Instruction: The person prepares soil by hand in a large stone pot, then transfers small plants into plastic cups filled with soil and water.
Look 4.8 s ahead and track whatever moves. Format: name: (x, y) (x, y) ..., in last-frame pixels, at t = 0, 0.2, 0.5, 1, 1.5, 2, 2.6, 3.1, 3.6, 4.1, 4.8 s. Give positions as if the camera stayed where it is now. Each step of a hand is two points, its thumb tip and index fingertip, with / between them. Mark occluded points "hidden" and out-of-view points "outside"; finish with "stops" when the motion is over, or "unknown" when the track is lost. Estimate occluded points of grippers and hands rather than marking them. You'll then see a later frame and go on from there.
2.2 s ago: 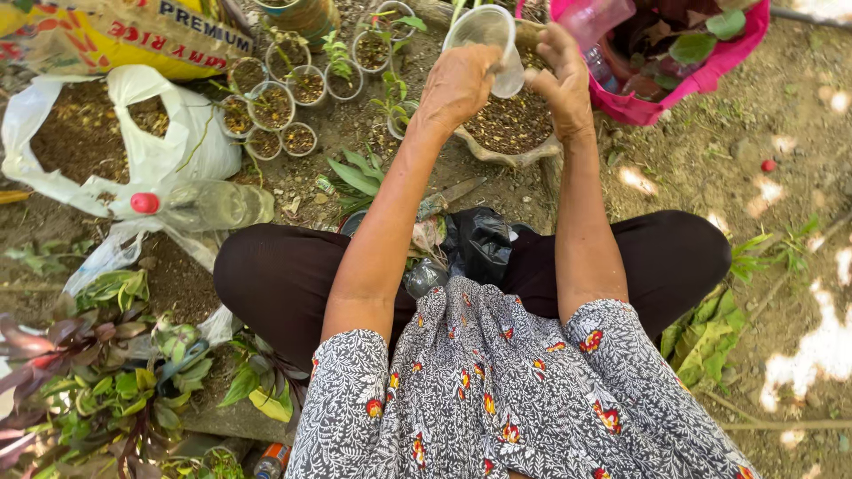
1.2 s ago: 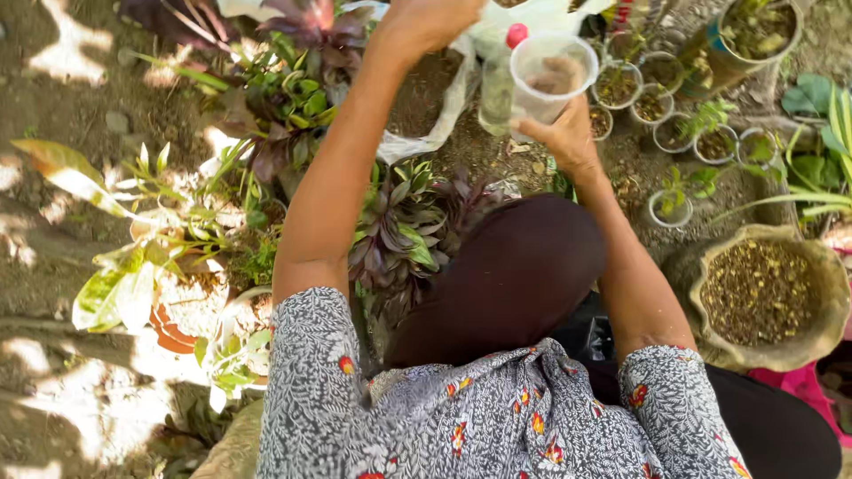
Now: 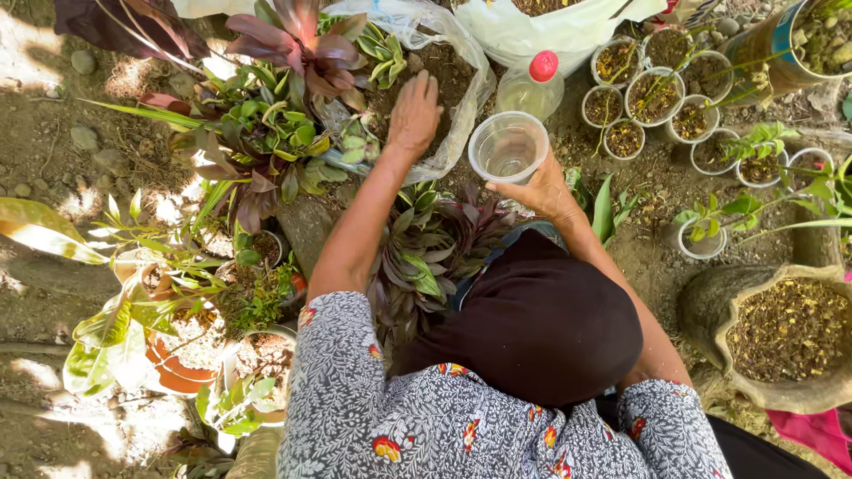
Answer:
clear plastic cup: (509, 149) (528, 147) (518, 156) (520, 159) (526, 170) (530, 178) (522, 183) (468, 167) (479, 162) (526, 158) (535, 181)
left hand: (435, 103)/(429, 76) (414, 100)/(413, 77) (434, 102)/(433, 65) (427, 108)/(423, 69) (419, 112)/(420, 87) (415, 105)/(404, 72) (416, 123)/(411, 113) (403, 90)/(407, 90) (474, 117)/(482, 125) (467, 172)/(461, 148) (459, 156)/(443, 132)
right hand: (489, 188)/(512, 123) (503, 186)/(527, 126) (500, 190)/(521, 138) (499, 194)/(520, 143) (505, 204)/(529, 153) (511, 213)/(537, 161) (505, 219)/(533, 163) (460, 203)/(476, 141) (456, 189)/(478, 122) (504, 186)/(540, 130) (514, 204)/(551, 152)

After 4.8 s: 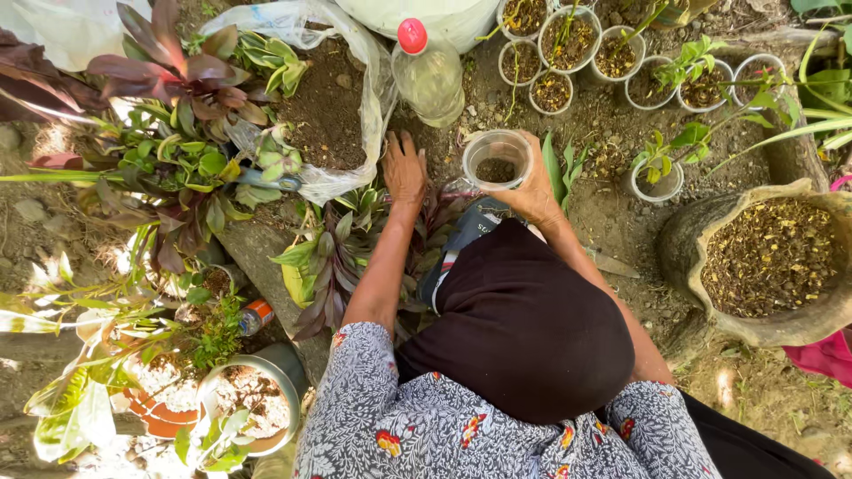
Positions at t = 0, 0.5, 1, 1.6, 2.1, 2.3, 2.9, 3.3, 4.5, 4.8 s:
clear plastic cup: (497, 162) (493, 159) (499, 155) (477, 159) (492, 167) (524, 172) (604, 194) (597, 171) (610, 159) (627, 147)
left hand: (423, 145)/(402, 124) (421, 143)/(414, 125) (426, 135)/(413, 125) (410, 120)/(415, 126) (476, 142)/(492, 151) (522, 169)/(529, 165) (560, 191)/(568, 197) (554, 176)/(567, 172) (602, 123)/(590, 117) (614, 126)/(606, 121)
right hand: (479, 189)/(508, 129) (476, 190)/(503, 126) (482, 190)/(509, 125) (465, 194)/(490, 128) (468, 204)/(496, 127) (494, 208)/(527, 128) (588, 239)/(593, 131) (543, 213)/(588, 112) (556, 192)/(680, 114) (565, 164)/(676, 115)

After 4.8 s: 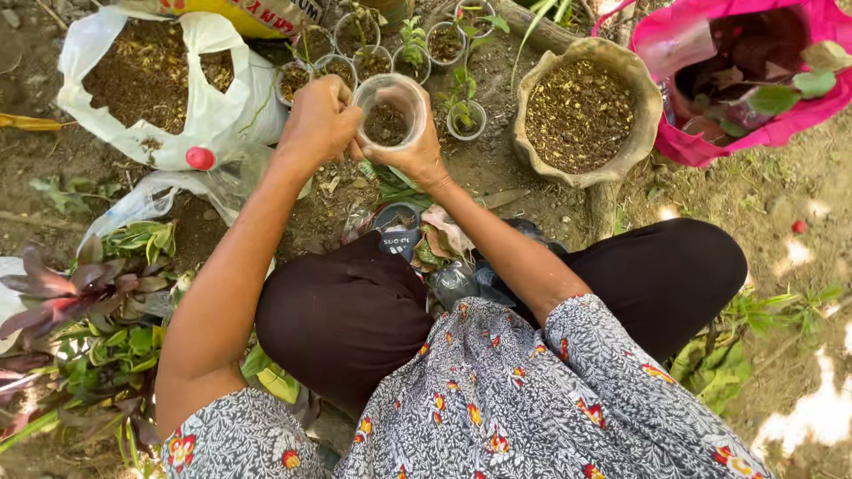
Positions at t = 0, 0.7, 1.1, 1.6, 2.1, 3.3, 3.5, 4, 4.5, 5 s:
clear plastic cup: (389, 114) (322, 133) (320, 128) (319, 120) (327, 123) (664, 56) (732, 78) (744, 73) (544, 41) (342, 24)
left hand: (360, 109)/(354, 110) (200, 98)/(173, 77) (204, 91)/(116, 44) (218, 91)/(158, 56) (166, 67)/(150, 54) (491, 57)/(493, 37) (633, 89)/(630, 77) (603, 120)/(605, 121) (389, 90)/(383, 94) outside
right hand: (362, 154)/(398, 76) (316, 176)/(310, 99) (316, 171)/(308, 91) (311, 165)/(310, 84) (319, 166)/(318, 85) (620, 80)/(687, 19) (679, 94)/(767, 43) (698, 87)/(782, 42) (505, 89)/(555, 1) (328, 77)/outside

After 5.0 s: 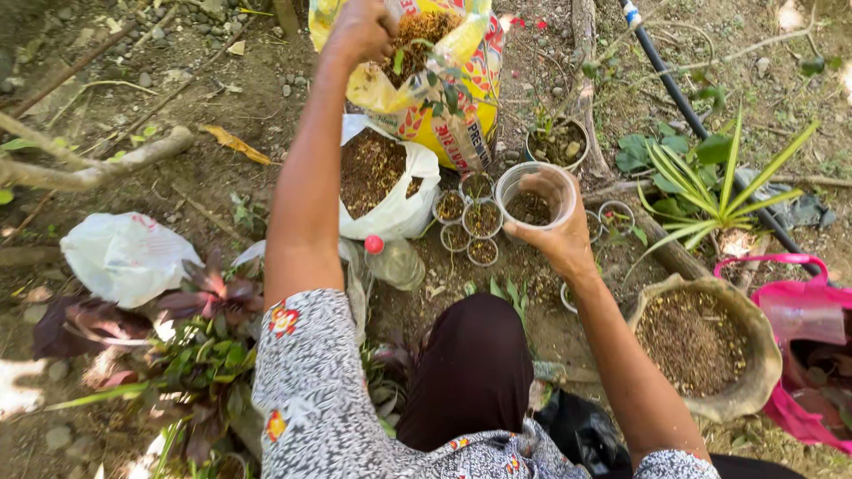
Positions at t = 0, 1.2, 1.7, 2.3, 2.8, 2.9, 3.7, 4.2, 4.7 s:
clear plastic cup: (535, 200) (520, 161) (520, 173) (513, 171) (518, 184) (517, 187) (696, 233) outside outside
left hand: (386, 39)/(393, 35) (424, 69)/(413, 51) (413, 75)/(410, 53) (428, 84)/(424, 66) (405, 52)/(381, 29) (399, 18)/(379, 6) (599, 69)/(593, 77) (770, 337)/(765, 317) (697, 352)/(711, 325)
right hand: (508, 230)/(543, 169) (500, 224)/(537, 159) (501, 230)/(540, 166) (492, 230)/(531, 166) (493, 233)/(533, 169) (491, 235)/(530, 172) (627, 235)/(696, 190) (848, 401)/outside (834, 388)/outside

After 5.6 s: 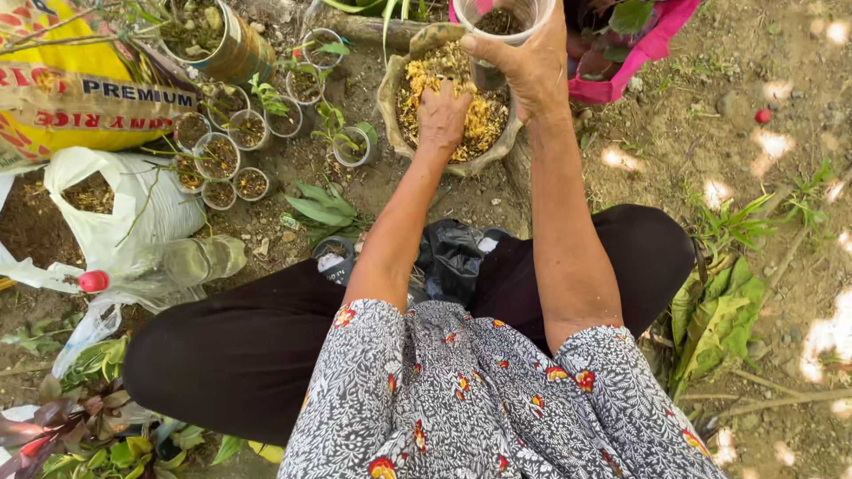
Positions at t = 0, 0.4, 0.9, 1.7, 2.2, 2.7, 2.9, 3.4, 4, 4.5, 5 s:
clear plastic cup: (503, 19) (481, 32) (448, 108) (390, 213) (412, 213) (399, 205) stops
knife with a worn grey handle: (438, 197) (438, 197) (438, 197) (376, 208) (377, 177) (415, 107) (418, 114) (428, 101) (440, 88) hidden hidden
left hand: (454, 110)/(465, 102) (466, 123)/(464, 88) (408, 198)/(404, 195) (380, 216)/(371, 199) (386, 181)/(349, 175) (384, 108)/(388, 108) (419, 109)/(394, 112) (439, 67)/(433, 77) (420, 90)/(418, 94) (426, 70)/(420, 81) (393, 98)/(387, 102)
right hand: (467, 57)/outside (458, 58)/outside (461, 81)/(474, 82) (402, 236)/(406, 178) (430, 228)/(445, 183) (452, 162)/(462, 168) (467, 129)/(479, 105) (446, 154)/(490, 77) (448, 151)/(475, 87) (471, 130)/(478, 79) (463, 97)/(490, 72)

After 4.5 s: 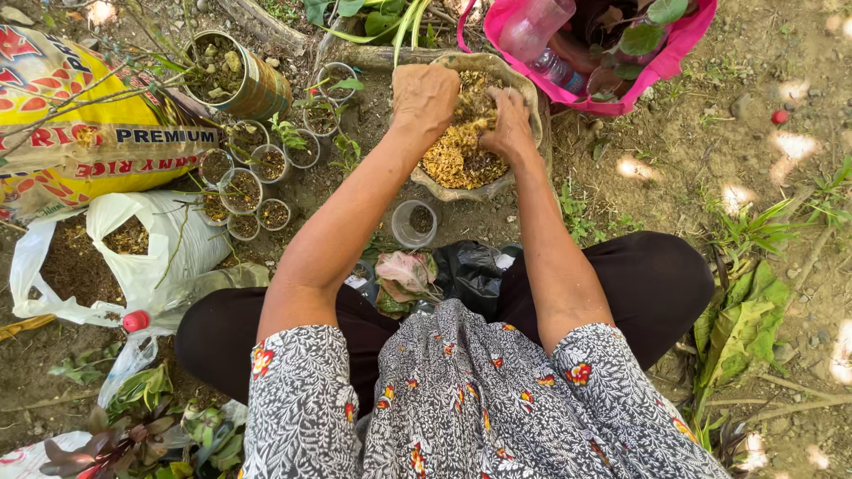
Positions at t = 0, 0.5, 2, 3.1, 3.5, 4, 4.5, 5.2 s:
left hand: (438, 86)/(433, 97) (406, 115)/(401, 119) (432, 96)/(433, 101) (440, 107)/(440, 111) (443, 151)/(433, 159) (460, 173)/(457, 168) (454, 159)/(449, 161) (441, 131)/(437, 138)
right hand: (486, 142)/(491, 91) (476, 110)/(502, 83) (489, 96)/(494, 94) (482, 127)/(490, 98) (474, 134)/(485, 98) (472, 122)/(493, 92) (476, 125)/(491, 100) (491, 117)/(494, 122)

